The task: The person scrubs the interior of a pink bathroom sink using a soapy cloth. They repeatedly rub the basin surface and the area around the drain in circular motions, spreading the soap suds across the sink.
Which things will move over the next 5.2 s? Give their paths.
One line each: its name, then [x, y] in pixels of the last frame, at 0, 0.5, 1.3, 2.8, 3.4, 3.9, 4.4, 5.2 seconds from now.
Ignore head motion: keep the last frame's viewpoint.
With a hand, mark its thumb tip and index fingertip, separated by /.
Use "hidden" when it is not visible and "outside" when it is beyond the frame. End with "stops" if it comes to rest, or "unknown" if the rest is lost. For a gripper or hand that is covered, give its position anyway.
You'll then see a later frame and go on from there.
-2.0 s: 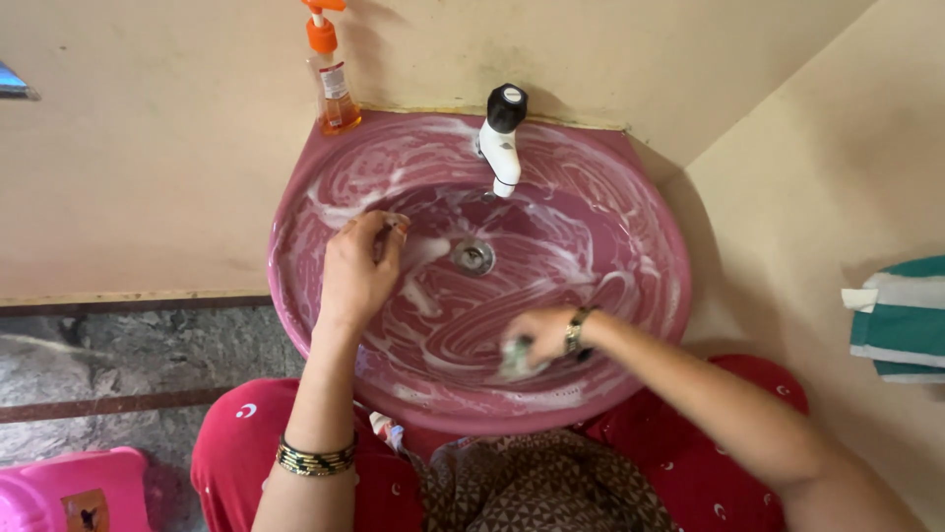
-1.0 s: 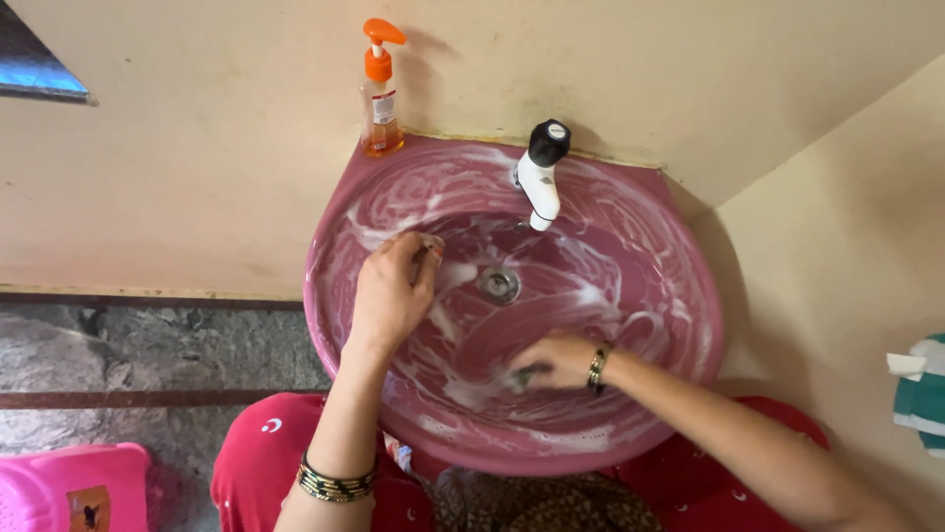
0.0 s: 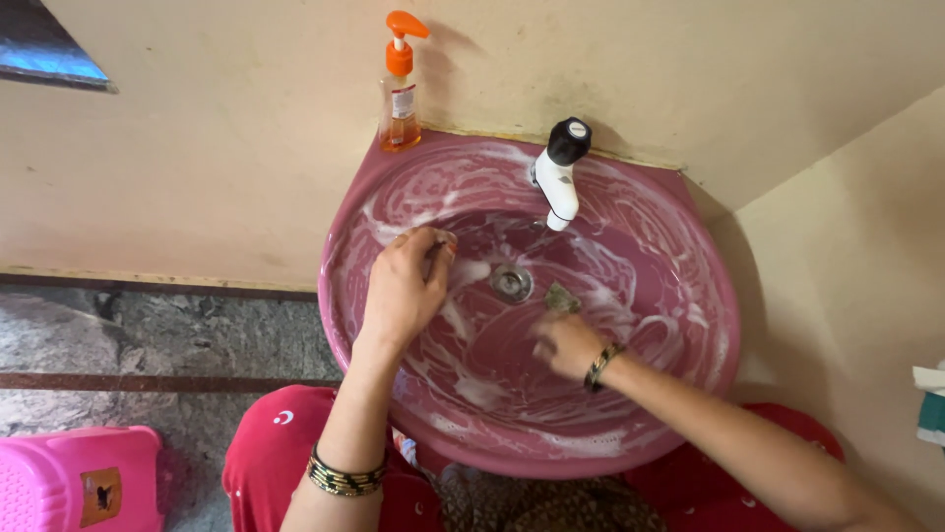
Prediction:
small soapy green scrubbing cloth: [561, 301] [599, 302] [571, 429] [517, 157] [390, 249] [505, 421] [495, 412] [684, 364]
left hand: [446, 247]/[445, 239] [446, 247]/[445, 240] [429, 235]/[431, 225] [320, 219]/[358, 211] [312, 218]/[347, 211] [328, 218]/[364, 212] [388, 217]/[414, 219] [415, 224]/[429, 223]
right hand: [541, 349]/[537, 334] [599, 340]/[596, 332] [570, 443]/[553, 418] [501, 174]/[506, 160] [419, 271]/[390, 261] [513, 437]/[493, 416] [495, 428]/[488, 396] [673, 375]/[676, 358]

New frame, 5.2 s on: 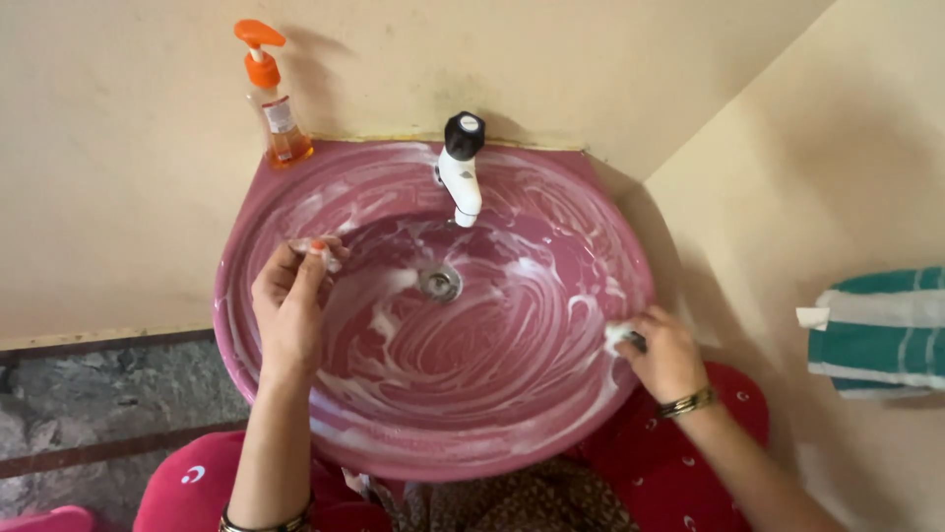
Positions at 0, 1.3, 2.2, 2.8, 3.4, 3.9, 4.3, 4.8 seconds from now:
small soapy green scrubbing cloth: [623, 338] [519, 218] [303, 225] [290, 298] [390, 400] [568, 392] [569, 382] [569, 390]
left hand: [314, 251]/[331, 247] [332, 260]/[341, 254] [257, 255]/[290, 253] [246, 256]/[281, 250] [285, 251]/[313, 251] [306, 249]/[331, 249] [321, 247]/[337, 248] [327, 252]/[332, 251]
right hand: [614, 351]/[615, 334] [519, 240]/[510, 212] [307, 267]/[298, 249] [299, 316]/[284, 317] [386, 422]/[393, 392] [570, 423]/[559, 391] [576, 403]/[556, 379] [574, 403]/[578, 382]

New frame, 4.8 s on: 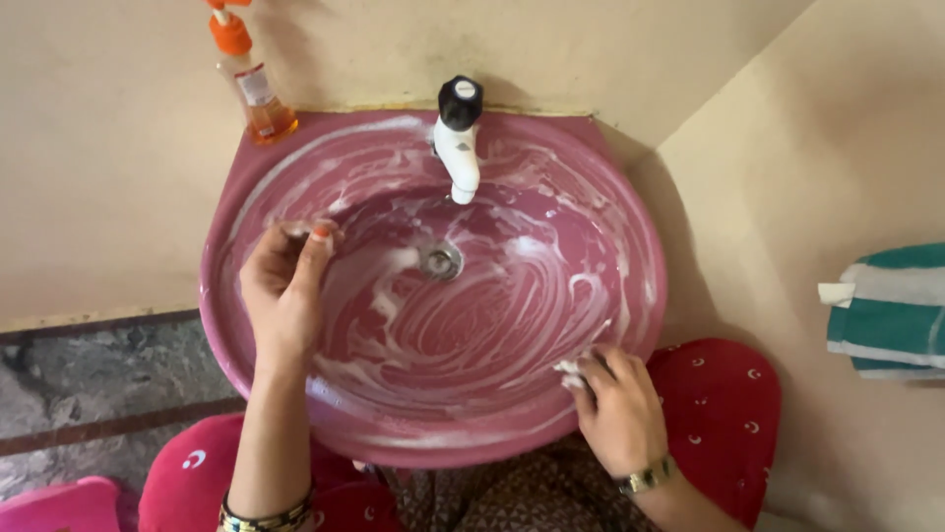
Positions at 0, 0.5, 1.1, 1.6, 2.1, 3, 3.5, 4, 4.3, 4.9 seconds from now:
small soapy green scrubbing cloth: [573, 371] [617, 257] [563, 215] [515, 178] [416, 153] [389, 170] [403, 277] [418, 387] [427, 396] [503, 394]
left hand: [319, 235]/[324, 233] [320, 232]/[334, 233] [364, 256]/[362, 239] [342, 243]/[340, 230] [323, 244]/[320, 240] [229, 238]/[267, 232] [233, 239]/[270, 235] [267, 244]/[296, 246] [280, 245]/[306, 246] [312, 234]/[333, 233]
right hand: [578, 384]/[582, 363] [590, 284]/[624, 247] [486, 219]/[489, 161] [470, 248]/[497, 181] [366, 182]/[410, 148] [385, 203]/[378, 179] [303, 276]/[283, 260] [414, 399]/[409, 360] [428, 409]/[414, 378] [511, 407]/[485, 392]

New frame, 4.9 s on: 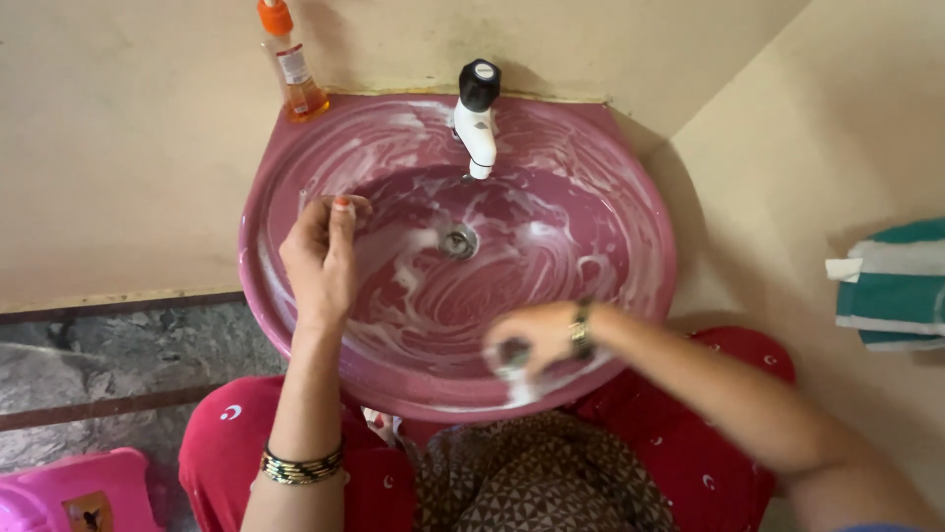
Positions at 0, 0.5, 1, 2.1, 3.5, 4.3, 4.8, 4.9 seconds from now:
small soapy green scrubbing cloth: [515, 371] [555, 366] [614, 273] [528, 168] [424, 162] [454, 361] [373, 317] [376, 318]
left hand: [341, 202]/[359, 204] [341, 196]/[360, 201] [356, 204]/[368, 205] [356, 209]/[362, 211] [262, 214]/[294, 211] [267, 212]/[303, 212] [302, 206]/[331, 213] [304, 204]/[330, 211]
right hand: [523, 384]/[498, 370] [548, 370]/[539, 357] [618, 270]/[625, 259] [510, 215]/[518, 173] [413, 198]/[396, 169] [470, 368]/[443, 370] [376, 328]/[390, 302] [386, 331]/[388, 300]

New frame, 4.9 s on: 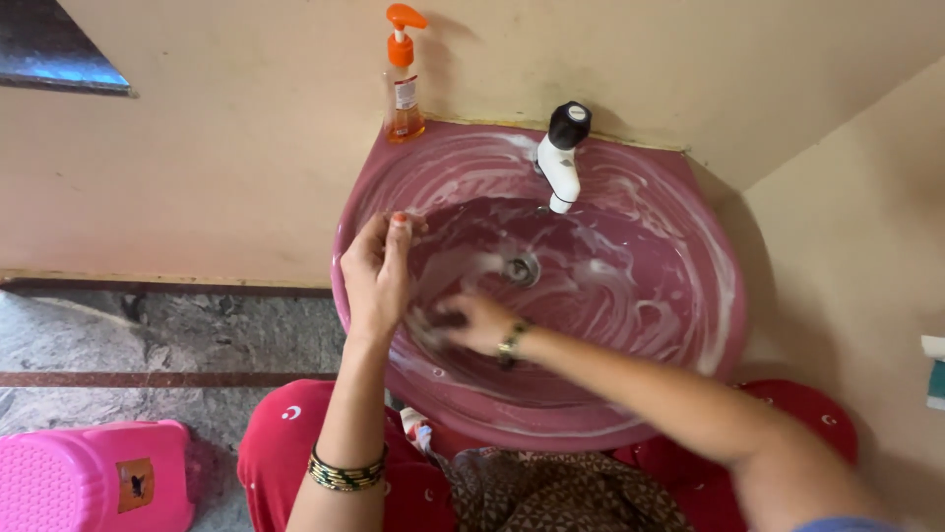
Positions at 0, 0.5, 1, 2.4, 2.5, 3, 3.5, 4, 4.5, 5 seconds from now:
small soapy green scrubbing cloth: [430, 325] [466, 335] [531, 370] [527, 276] [530, 300] [570, 282] [535, 325] [493, 376] [437, 369] [467, 388]
left hand: [397, 217]/[416, 224] [428, 231]/[427, 225] [435, 232]/[430, 227] [438, 230]/[439, 223] [441, 230]/[440, 223] [439, 230]/[434, 225] [436, 228]/[431, 223] [430, 219]/[426, 219] [419, 217]/[416, 215] [430, 220]/[427, 216]
right hand: [439, 339]/[442, 309] [466, 340]/[462, 307] [524, 355]/[525, 336] [527, 305]/[525, 291] [535, 324]/[537, 315] [562, 307]/[563, 300] [578, 323]/[585, 329] [510, 388]/[485, 364] [436, 378]/[436, 355] [467, 406]/[462, 375]

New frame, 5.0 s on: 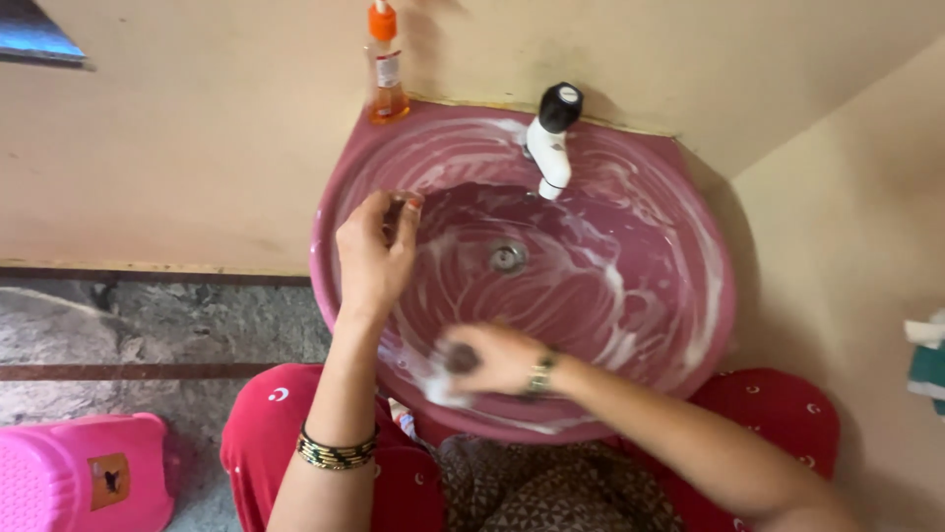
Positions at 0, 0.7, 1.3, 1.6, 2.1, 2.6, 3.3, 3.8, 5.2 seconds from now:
small soapy green scrubbing cloth: [450, 375] [587, 379] [664, 335] [626, 192] [577, 201] [610, 173] [671, 285] [627, 377] [415, 190]
left hand: [413, 201]/[410, 197] [427, 209]/[424, 204] [426, 206]/[425, 201] [434, 211]/[431, 204] [439, 216]/[437, 208] [431, 219]/[427, 212] [430, 211]/[427, 205] [417, 207]/[416, 199] [368, 194]/[380, 195]
right hand: [451, 393]/[445, 362] [597, 392]/[575, 374] [680, 367]/[673, 334] [608, 233]/[627, 190] [577, 201]/[574, 179] [613, 194]/[616, 169] [677, 307]/[683, 273] [630, 397]/[630, 376] [424, 210]/[423, 178]

